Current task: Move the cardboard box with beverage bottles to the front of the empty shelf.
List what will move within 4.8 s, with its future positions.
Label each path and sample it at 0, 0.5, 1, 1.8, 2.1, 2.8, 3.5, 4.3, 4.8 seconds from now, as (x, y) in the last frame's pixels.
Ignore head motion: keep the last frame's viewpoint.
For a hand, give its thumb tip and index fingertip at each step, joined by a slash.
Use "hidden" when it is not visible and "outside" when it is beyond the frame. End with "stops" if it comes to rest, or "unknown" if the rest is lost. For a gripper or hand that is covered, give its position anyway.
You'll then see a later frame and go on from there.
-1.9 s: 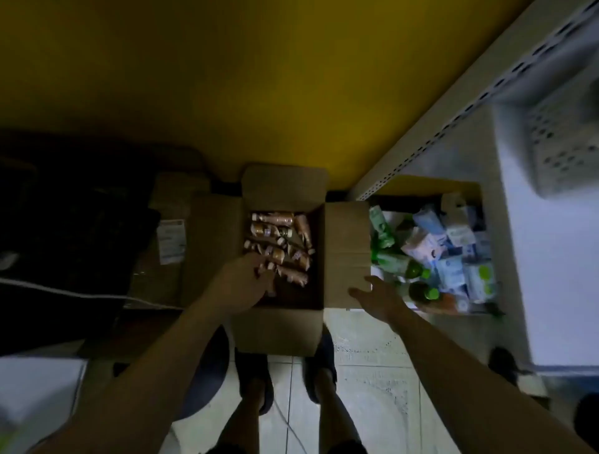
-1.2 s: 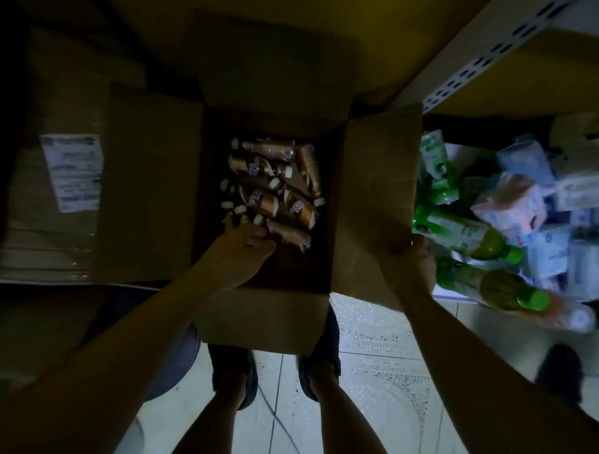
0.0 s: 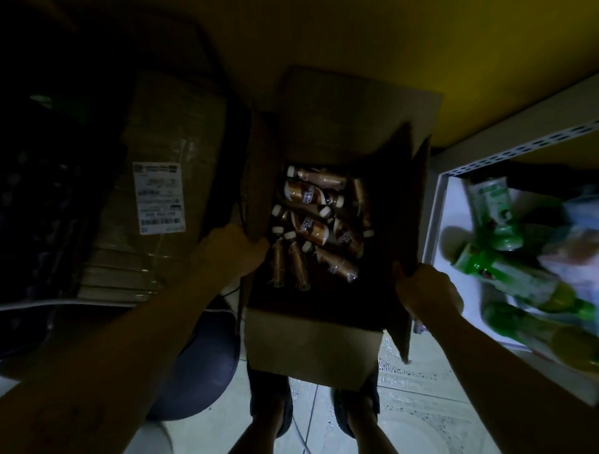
open cardboard box: (328, 234) (335, 240) (375, 406) hidden hidden hidden hidden hidden hidden
left hand: (265, 238)/(250, 247) (252, 238)/(241, 225) (155, 334)/(128, 234) unknown
right hand: (396, 259)/(411, 282) (422, 272)/(428, 286) outside unknown

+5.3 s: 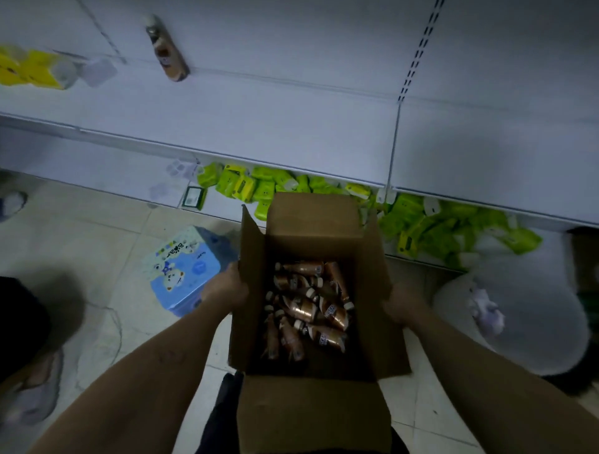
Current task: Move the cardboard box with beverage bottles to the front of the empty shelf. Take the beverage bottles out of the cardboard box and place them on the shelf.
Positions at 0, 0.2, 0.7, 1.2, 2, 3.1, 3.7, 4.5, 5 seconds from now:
open cardboard box: (312, 309) (314, 296) (306, 312) (310, 348) (314, 320) (305, 318) stops
brown Nescafe coffee bottle: (271, 333) (271, 333) (271, 333) (271, 333) (271, 333) (271, 333) (302, 291) (324, 297) (293, 249)
brown Nescafe coffee bottle: (323, 335) (323, 335) (323, 335) (323, 335) (323, 335) (323, 335) (290, 314) (322, 331) (320, 304)
left hand: (242, 281)/(237, 269) (256, 259)/(253, 249) (288, 245)/(293, 235) (333, 288)/(347, 279) (332, 284)/(337, 284) (301, 288)/(312, 295) (291, 299)/(305, 288) (306, 303)/(322, 296) (288, 271)/(320, 254)
right hand: (381, 298)/(386, 294) (380, 306)/(384, 312) (348, 382)/(353, 388) (314, 431)/(314, 437) (299, 365)/(298, 369) (292, 328)/(305, 339) (283, 314)/(290, 323) (297, 311)/(310, 322) (288, 278)/(301, 296)

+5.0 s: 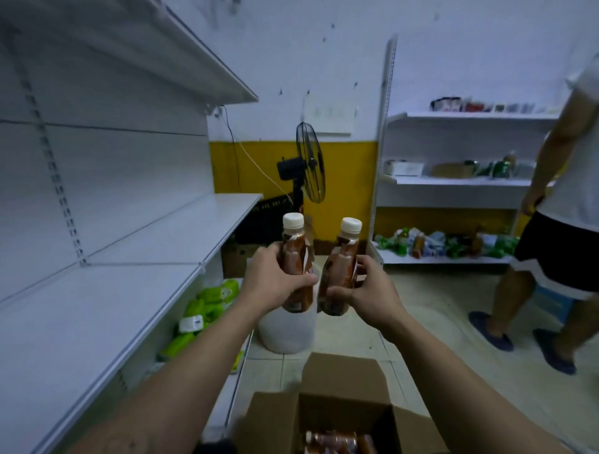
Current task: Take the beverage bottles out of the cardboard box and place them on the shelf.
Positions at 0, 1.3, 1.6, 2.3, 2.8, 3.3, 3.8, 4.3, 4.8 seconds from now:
brown Nescafe coffee bottle: (341, 267) outside outside hidden hidden hidden hidden hidden hidden
right hand: (326, 292)/(343, 257) outside outside unknown

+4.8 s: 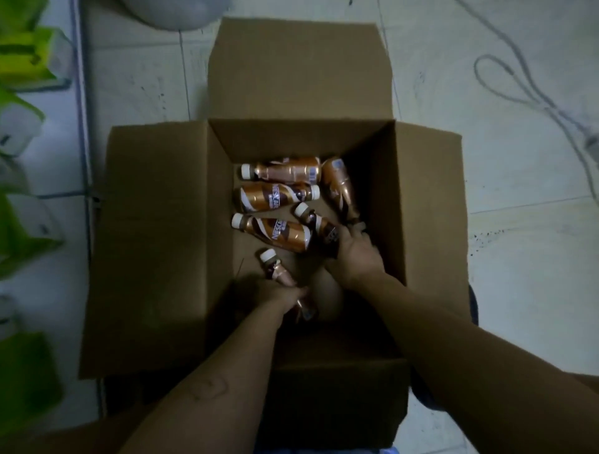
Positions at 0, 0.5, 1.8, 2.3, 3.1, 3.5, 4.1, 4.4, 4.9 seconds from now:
left hand: (309, 286)/(287, 286) (297, 291)/(271, 287) unknown
right hand: (325, 261)/(339, 224) (322, 261)/(341, 246) unknown

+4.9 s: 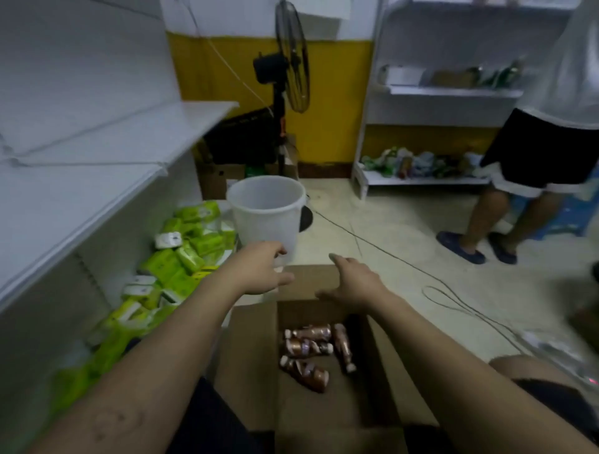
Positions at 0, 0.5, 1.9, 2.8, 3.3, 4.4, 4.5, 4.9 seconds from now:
brown Nescafe coffee bottle: (306, 374) (306, 374) (306, 382) (315, 259) (239, 167) outside outside outside
brown Nescafe coffee bottle: (343, 346) (343, 346) (338, 350) (345, 264) (283, 174) outside outside outside
left hand: (296, 276)/(283, 252) (312, 340)/(305, 335) (318, 366)/(303, 379) (328, 278)/(317, 249) (246, 197)/(235, 151) outside outside outside
right hand: (314, 292)/(329, 251) (338, 348)/(349, 326) (341, 354)/(335, 338) (339, 262)/(342, 256) (266, 155)/(276, 144) outside outside outside

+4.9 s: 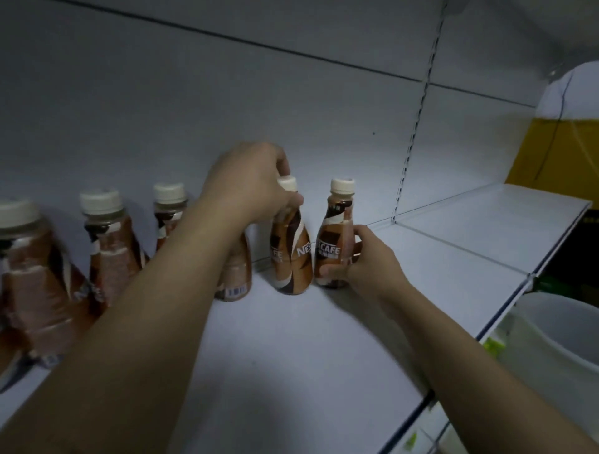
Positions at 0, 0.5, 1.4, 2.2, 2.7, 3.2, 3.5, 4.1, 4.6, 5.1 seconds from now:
brown Nescafe coffee bottle: (290, 239) (267, 234) (277, 271) hidden hidden hidden hidden hidden hidden hidden
brown Nescafe coffee bottle: (336, 235) (299, 224) (302, 246) (302, 246) hidden hidden hidden hidden hidden hidden
left hand: (307, 199)/(292, 175) (289, 192)/(264, 169) (346, 210)/(331, 170) outside outside outside outside outside outside outside
right hand: (315, 273)/(335, 234) (299, 250)/(301, 229) (350, 232)/(388, 178) outside outside outside outside outside outside outside

